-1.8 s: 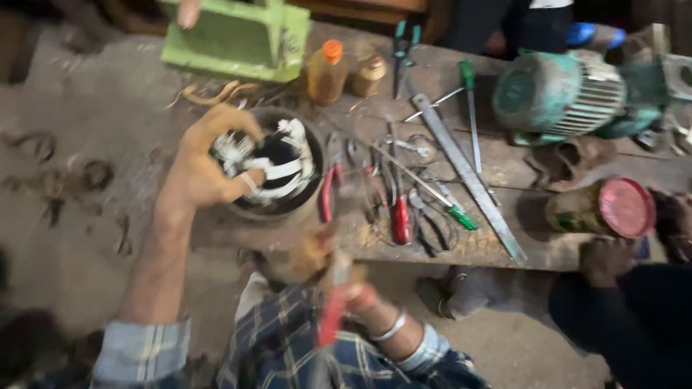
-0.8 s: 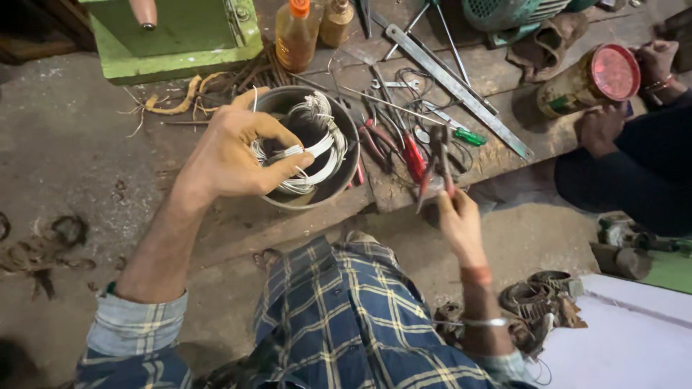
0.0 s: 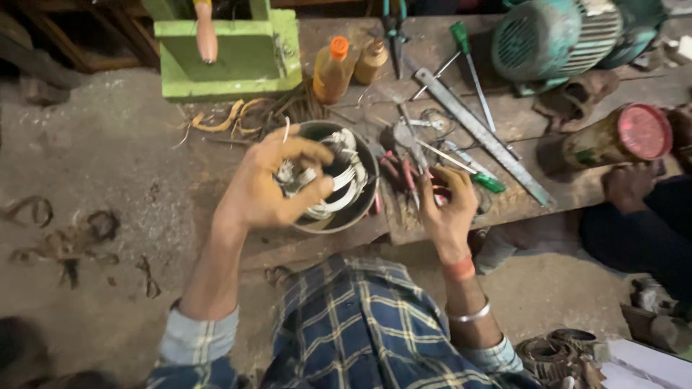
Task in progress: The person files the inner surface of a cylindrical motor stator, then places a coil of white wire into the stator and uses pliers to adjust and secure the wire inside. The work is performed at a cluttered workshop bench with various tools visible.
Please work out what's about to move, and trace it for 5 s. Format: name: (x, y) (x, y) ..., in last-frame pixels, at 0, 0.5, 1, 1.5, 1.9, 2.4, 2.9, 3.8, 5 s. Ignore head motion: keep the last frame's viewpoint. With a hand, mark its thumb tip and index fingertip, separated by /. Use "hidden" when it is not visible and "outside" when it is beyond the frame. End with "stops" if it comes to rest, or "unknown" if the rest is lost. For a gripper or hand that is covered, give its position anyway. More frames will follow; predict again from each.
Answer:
long red-handled metal snips: (417, 164) (411, 171) (411, 171) (415, 161) (420, 161) (436, 163) (422, 109) (348, 182) (391, 220)
coil of white wire: (322, 175) (319, 180) (318, 183) (331, 182) (329, 181) (323, 182) (317, 196) (335, 202) (335, 202)
left hand: (323, 182)/(314, 176) (294, 177)/(285, 189) (332, 207)/(313, 177) (306, 200)/(292, 200) (331, 211)/(307, 184) (334, 193)/(306, 190) (324, 200)/(305, 175) (346, 217)/(321, 119) (412, 224)/(358, 157)
right hand: (422, 180)/(433, 168) (312, 160)/(334, 79) (391, 153)/(415, 96) (421, 215)/(428, 200) (412, 209)/(424, 194) (447, 183)/(455, 172) (514, 77)/(474, 107) (509, 320)/(433, 301) (423, 298)/(439, 153)

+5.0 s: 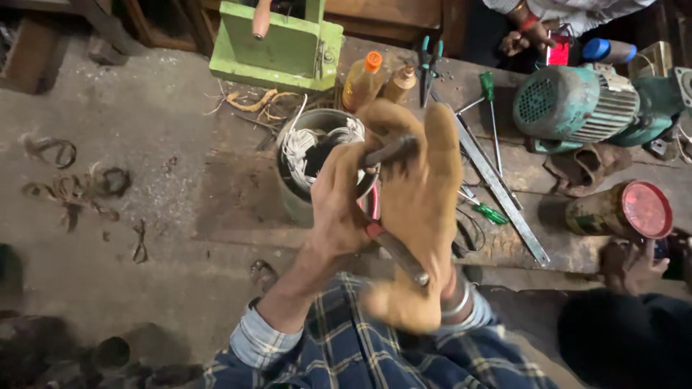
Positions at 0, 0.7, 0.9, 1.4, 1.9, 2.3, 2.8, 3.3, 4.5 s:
long red-handled metal snips: (378, 205) (395, 235) (371, 234) (358, 236) (399, 239) (438, 216) hidden hidden (441, 202)
coil of white wire: (318, 148) (318, 148) (318, 148) (341, 157) (338, 157) (335, 155) (317, 142) (321, 142) (324, 145)
left hand: (397, 216)/(363, 146) (358, 230)/(369, 176) (330, 201)/(328, 129) (315, 182)/(325, 147) (321, 169)/(336, 132) (319, 163)/(327, 118) (311, 152)/(308, 121) (333, 150)/(311, 160) (322, 182)/(322, 156)
right hand: (384, 256)/(428, 131) (478, 292)/(446, 300) (454, 305)/(426, 312) (378, 298)/(331, 247) (387, 274)/(396, 268) (442, 227)/(457, 216) (356, 196)/(390, 116) (348, 168)/(391, 77) (357, 168)/(371, 139)

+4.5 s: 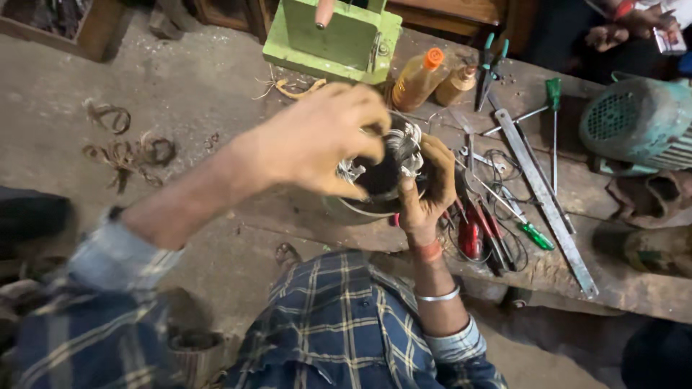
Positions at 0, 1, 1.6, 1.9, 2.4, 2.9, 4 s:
coil of white wire: (384, 155) (405, 163) (383, 160) (396, 164) (390, 164) (396, 165) (376, 158)
left hand: (368, 186)/(371, 158) (296, 183)/(307, 149) (304, 169)/(314, 154) (359, 178)/(373, 145) (332, 181)/(340, 173) (326, 172)/(335, 168) (207, 267)/(196, 262)
right hand: (404, 174)/(423, 144) (372, 180)/(398, 147) (377, 181)/(401, 149) (381, 180)/(404, 148) (385, 179)/(408, 148) (378, 180)/(402, 149) (421, 181)/(438, 153)

